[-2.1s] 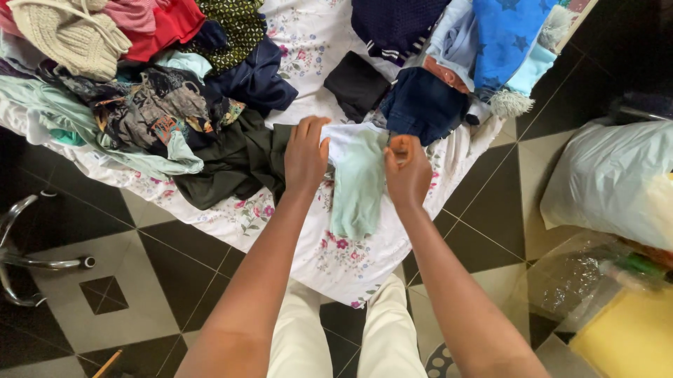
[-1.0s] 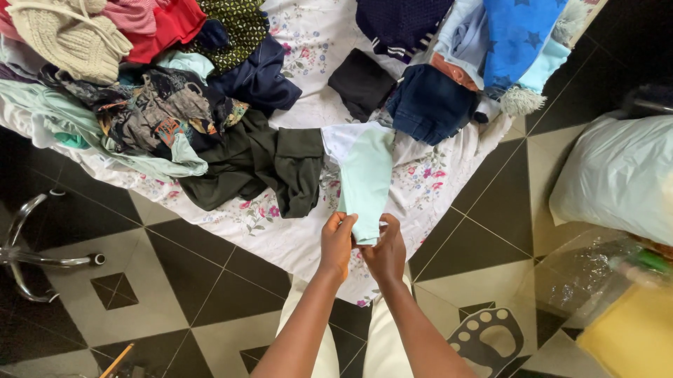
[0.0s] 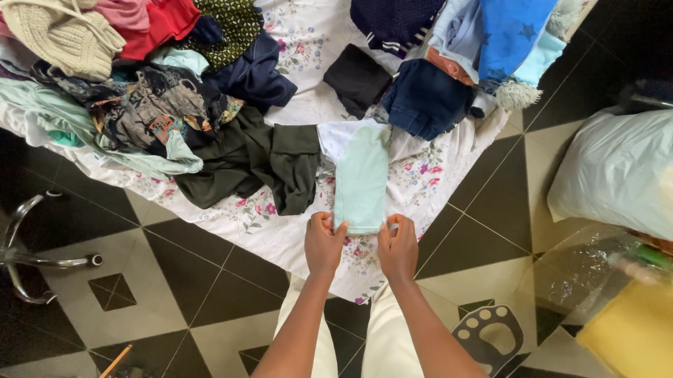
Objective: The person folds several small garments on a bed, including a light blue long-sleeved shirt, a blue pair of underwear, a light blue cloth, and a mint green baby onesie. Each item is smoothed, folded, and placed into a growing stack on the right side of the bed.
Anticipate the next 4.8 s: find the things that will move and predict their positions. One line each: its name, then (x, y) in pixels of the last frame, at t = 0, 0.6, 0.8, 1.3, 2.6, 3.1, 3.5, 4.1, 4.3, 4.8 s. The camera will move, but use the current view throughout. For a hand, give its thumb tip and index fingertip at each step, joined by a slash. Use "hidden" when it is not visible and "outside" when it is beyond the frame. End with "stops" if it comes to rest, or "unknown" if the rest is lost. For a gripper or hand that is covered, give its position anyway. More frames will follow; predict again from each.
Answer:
mint green and white baby garment: (360, 176) (360, 201) (356, 201) (364, 204) (364, 206) (360, 229) (360, 203) (362, 204) (353, 199) (396, 192)
left hand: (347, 225)/(331, 219) (342, 226)/(325, 217) (340, 185)/(324, 179) (360, 190)/(353, 177) (347, 230)/(334, 219) (341, 261)/(331, 257) (343, 203)/(342, 200) (358, 220)/(348, 200) (369, 230)/(351, 204) (399, 236)/(405, 205)
right hand: (381, 229)/(389, 219) (372, 242)/(385, 261) (371, 200)/(366, 197) (381, 155)/(363, 167) (375, 239)/(389, 234) (377, 273)/(370, 266) (390, 201)/(385, 203) (365, 207)/(371, 203) (383, 195)/(364, 201) (413, 183)/(400, 181)

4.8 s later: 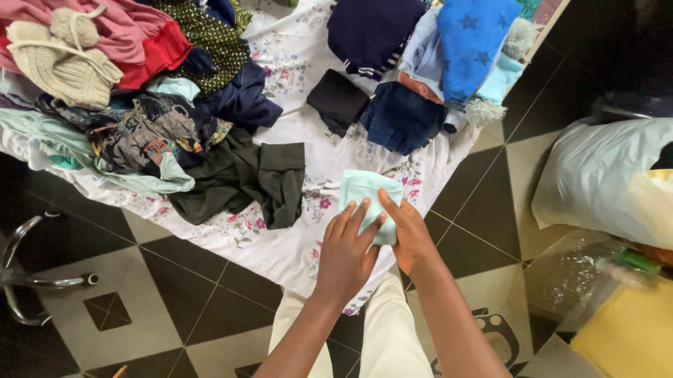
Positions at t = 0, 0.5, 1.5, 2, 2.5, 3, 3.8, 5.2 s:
mint green and white baby garment: (371, 203) (457, 87) (449, 26) (468, 16) stops
left hand: (375, 244)/(379, 216) (443, 99)/(434, 82) (412, 68)/(405, 53) (334, 132)/(333, 122) (256, 144)/(246, 144) (231, 162)/(228, 139) (218, 164)/(216, 135) outside
right hand: (387, 194)/(377, 192) (481, 79)/(482, 65) (447, 32)/outside (395, 136)/(402, 111) (279, 145)/(283, 136) (231, 164)/(233, 144) (216, 159)/(217, 137) outside

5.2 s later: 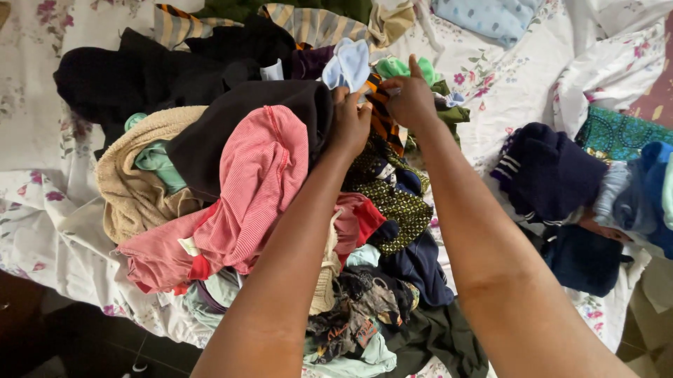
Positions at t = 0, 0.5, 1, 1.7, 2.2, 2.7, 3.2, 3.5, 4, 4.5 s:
small light blue cloth: (346, 66) (351, 77) (359, 73) (461, 300) (468, 335) stops
small blue-and-white striped sock: (452, 100) (445, 107) (470, 102) (489, 306) (485, 331) (485, 331) (485, 331) (485, 331) (485, 331) hidden
bright green sock: (402, 69) (402, 69) (402, 69) (402, 69) (402, 69) (402, 69) (458, 124) (501, 166) (507, 267) (492, 347)
left hand: (369, 105)/(361, 94) (371, 114)/(374, 105) (378, 118)/(383, 107) (468, 338)/(468, 325) outside/(458, 375) (441, 327)/(441, 315) (412, 270)/(413, 260) (420, 264)/(422, 255) (470, 241)/(437, 212) (426, 299)/(413, 278)
right hand: (394, 105)/(386, 87) (431, 105)/(451, 101) (457, 98)/(462, 98) (499, 283)/(486, 281) (505, 350)/(496, 329) (456, 268)/(452, 251) (441, 148)/(427, 129) (484, 170)/(499, 158) (522, 258)/(534, 251) (502, 307)/(512, 299)

